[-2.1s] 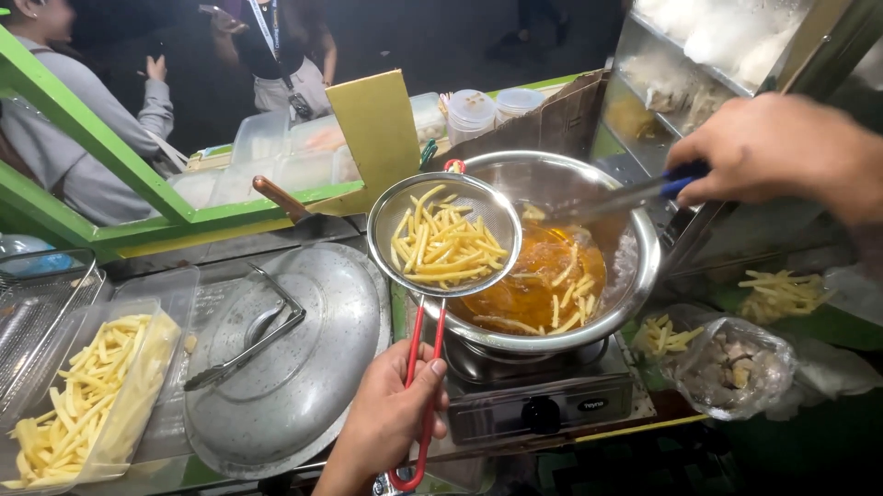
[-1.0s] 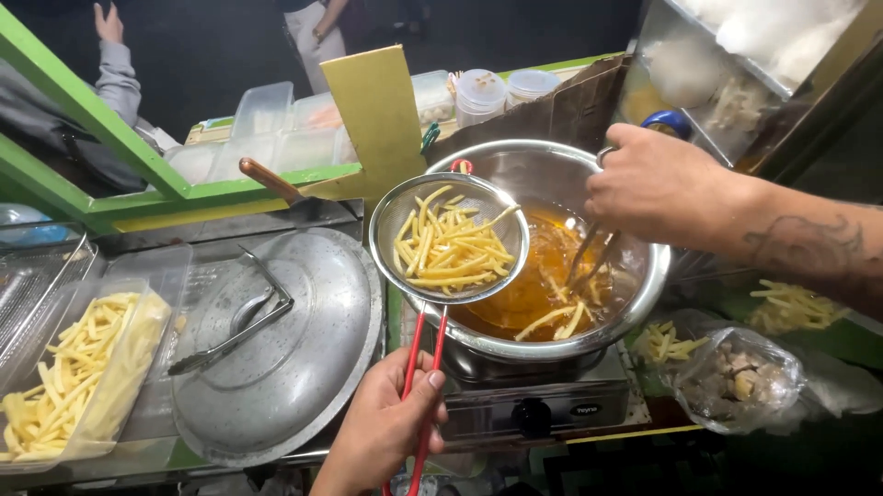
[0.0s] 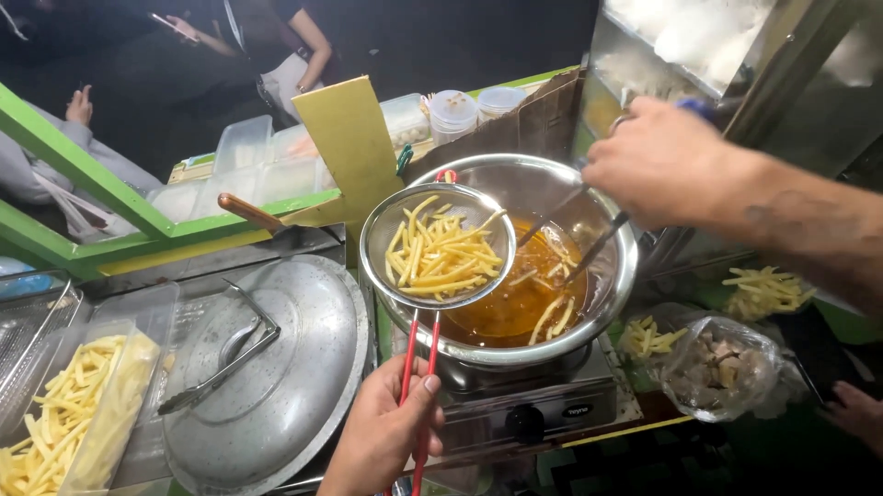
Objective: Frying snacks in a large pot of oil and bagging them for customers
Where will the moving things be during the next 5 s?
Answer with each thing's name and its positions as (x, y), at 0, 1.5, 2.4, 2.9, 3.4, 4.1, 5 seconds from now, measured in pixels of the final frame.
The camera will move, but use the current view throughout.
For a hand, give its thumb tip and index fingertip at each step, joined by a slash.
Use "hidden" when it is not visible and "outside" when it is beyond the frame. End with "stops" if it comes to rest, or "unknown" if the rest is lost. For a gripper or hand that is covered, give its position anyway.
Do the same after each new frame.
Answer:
metal tongs with blue grips: (590, 220) (605, 215) (604, 213) (601, 202) (591, 155) (538, 230) (552, 208)
right hand: (626, 195)/(616, 198) (631, 190)/(639, 203) (670, 160)/(577, 174) (641, 170)/(602, 180) (652, 97)/(594, 93) (549, 209)/(554, 216) (581, 188)/(580, 197)

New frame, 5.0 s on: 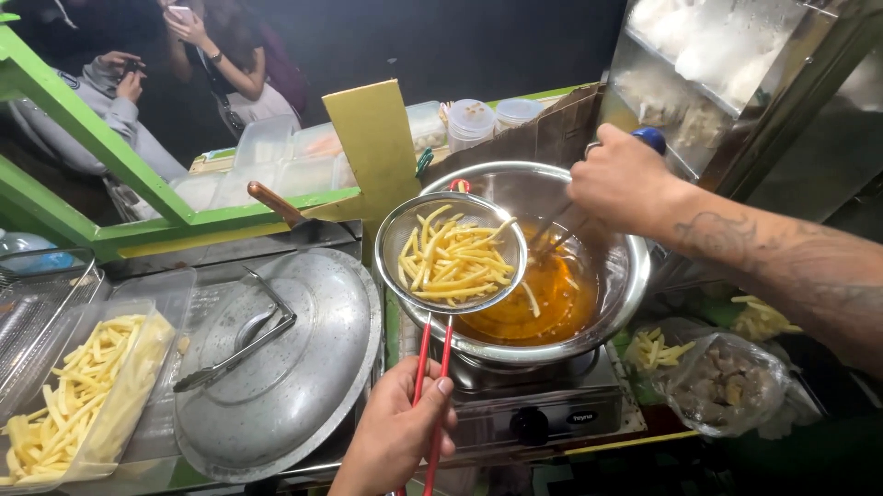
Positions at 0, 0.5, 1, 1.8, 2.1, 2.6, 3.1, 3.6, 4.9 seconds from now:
mesh strainer with red handle: (450, 266) (453, 268) (457, 268) (471, 264) (460, 255) (458, 255) (471, 242) (445, 240) (467, 242)
metal tongs with blue grips: (573, 214) (610, 149) (624, 207) (594, 169) (636, 188) (631, 178) (638, 108) (562, 199) (662, 156)
batch of fried french fries: (454, 259) (454, 259) (458, 259) (475, 257) (464, 247) (462, 247) (475, 234) (449, 233) (470, 236)
left hand: (449, 378)/(447, 384) (452, 378)/(450, 386) (456, 379)/(453, 386) (464, 377)/(462, 384) (455, 370)/(455, 376) (455, 367)/(453, 375) (462, 346)/(458, 354) (439, 352)/(437, 362) (458, 352)/(458, 361)
right hand: (603, 195)/(600, 204) (659, 154)/(645, 120) (663, 171)/(614, 171) (656, 130)/(607, 126) (663, 179)/(682, 183) (675, 167)/(691, 175) (694, 127)/(687, 63) (543, 190)/(522, 183) (728, 183)/(681, 104)

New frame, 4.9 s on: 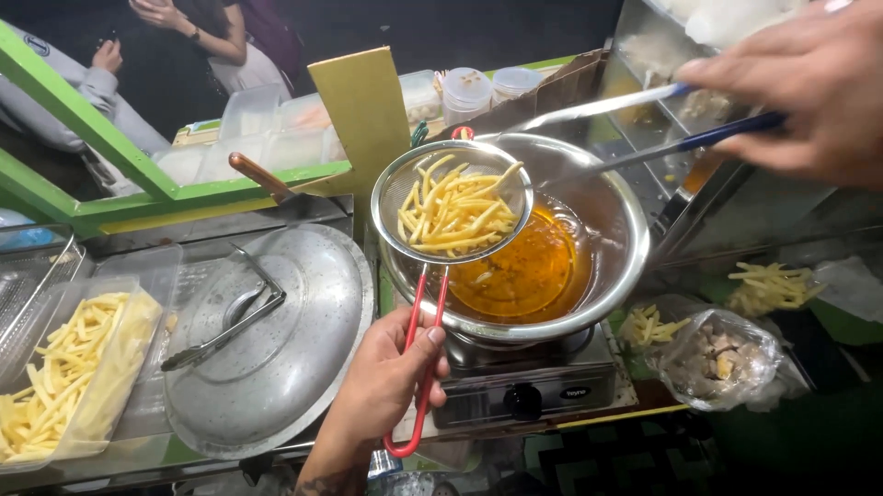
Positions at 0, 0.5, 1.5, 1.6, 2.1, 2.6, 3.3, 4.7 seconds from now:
mesh strainer with red handle: (451, 215) (436, 212) (447, 204) (441, 201) (427, 193) (456, 199) (406, 174) (450, 211)
metal tongs with blue grips: (655, 124) (579, 252) (666, 233) (674, 231) (551, 264) (627, 160) (515, 235) (620, 143)
batch of fried french fries: (454, 209) (440, 207) (452, 198) (446, 195) (432, 188) (462, 193) (411, 169) (457, 204)
left hand: (442, 329)/(442, 337) (429, 330)/(428, 338) (424, 322)/(424, 328) (418, 318)/(417, 325) (400, 310)/(401, 317) (422, 307)/(420, 315) (385, 289)/(386, 298) (433, 326)/(431, 335)
right hand: (723, 153)/(677, 67) (621, 236)/(591, 223) unknown

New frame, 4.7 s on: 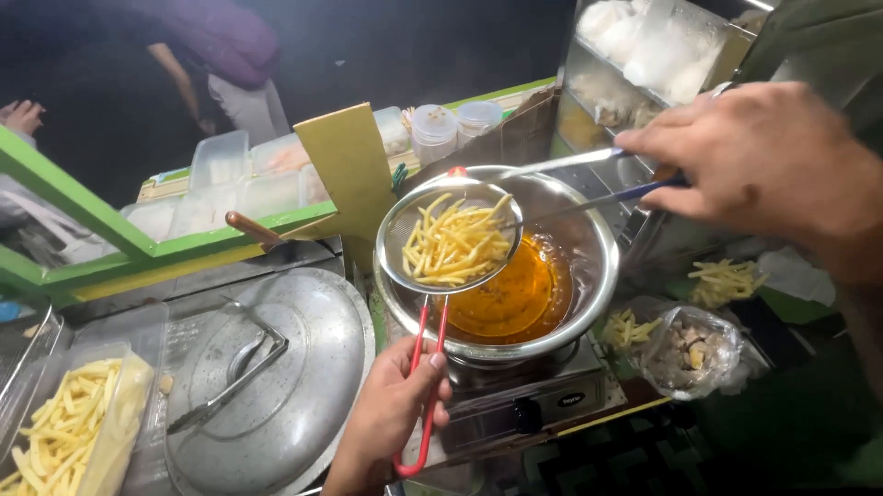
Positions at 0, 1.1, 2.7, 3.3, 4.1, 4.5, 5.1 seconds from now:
mesh strainer with red handle: (448, 248) (459, 265) (418, 243) outside outside stops
metal tongs with blue grips: (593, 179) (651, 199) hidden (429, 268) (230, 309) (219, 339) (207, 325)
batch of fried french fries: (454, 241) (452, 258) (410, 239) outside outside stops
left hand: (444, 356)/(442, 365) (488, 365)/(482, 363) (430, 354)/(424, 354) outside unknown
right hand: (641, 206)/(620, 136) (667, 260)/(702, 205) unknown

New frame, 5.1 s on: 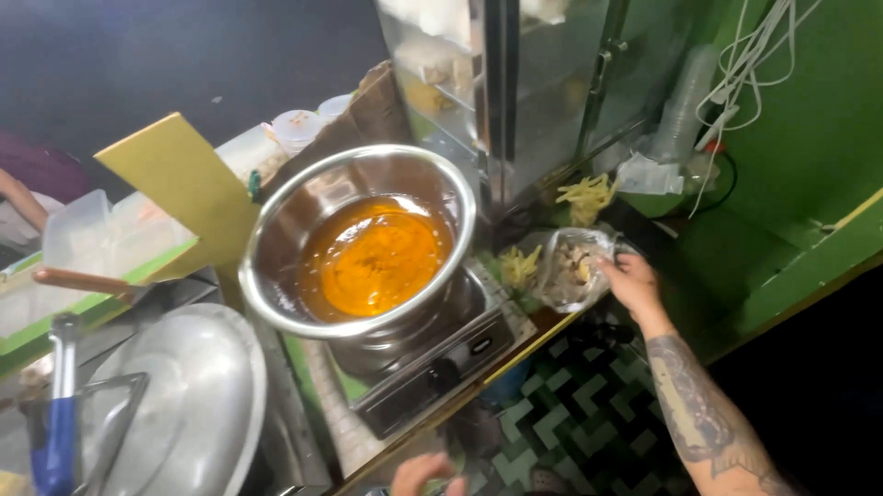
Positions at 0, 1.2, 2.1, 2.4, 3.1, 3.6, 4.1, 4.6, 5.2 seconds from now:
clear plastic bag of snack pieces: (575, 267) (612, 259) (449, 153) (398, 177) (387, 215) (377, 212) (390, 211) (346, 191) (321, 145)
left hand: (462, 473)/(444, 454) (617, 209)/(614, 223) (376, 47)/(391, 81) (324, 108)/(329, 142) (355, 133)/(354, 128) (326, 124)/(324, 124) (313, 146)/(312, 150) (221, 113)/(228, 115) (258, 94)/(231, 85)
right hand: (598, 260)/(615, 258) (645, 250)/(643, 239) (516, 31)/(510, 26) (404, 56)/(396, 49) (439, 234)/(455, 210) (451, 198)/(450, 202) (448, 157)/(446, 167) (393, 94)/(393, 107) (344, 46)/(342, 61)

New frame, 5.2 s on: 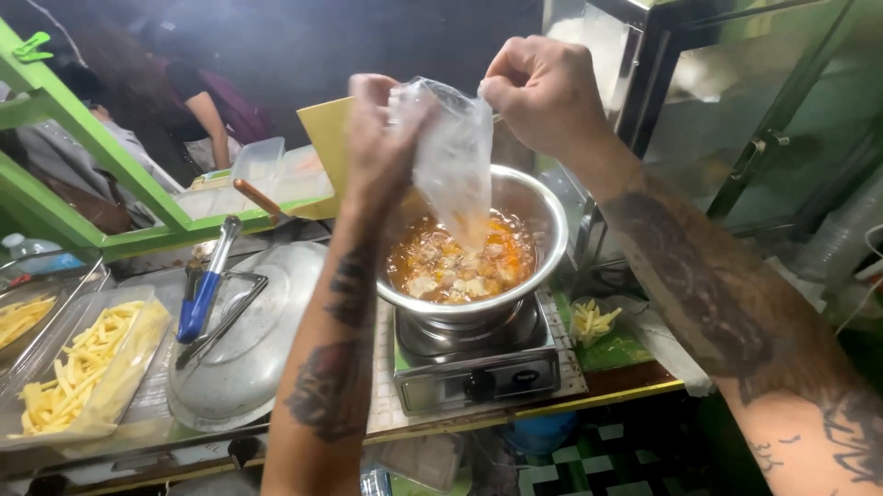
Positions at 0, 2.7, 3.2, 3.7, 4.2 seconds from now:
metal tongs with blue grips: (207, 280) (207, 280) (207, 280) (217, 269) (96, 258)
right hand: (495, 83)/(490, 95) (662, 292)/(705, 272) (693, 316)/(738, 296) unknown

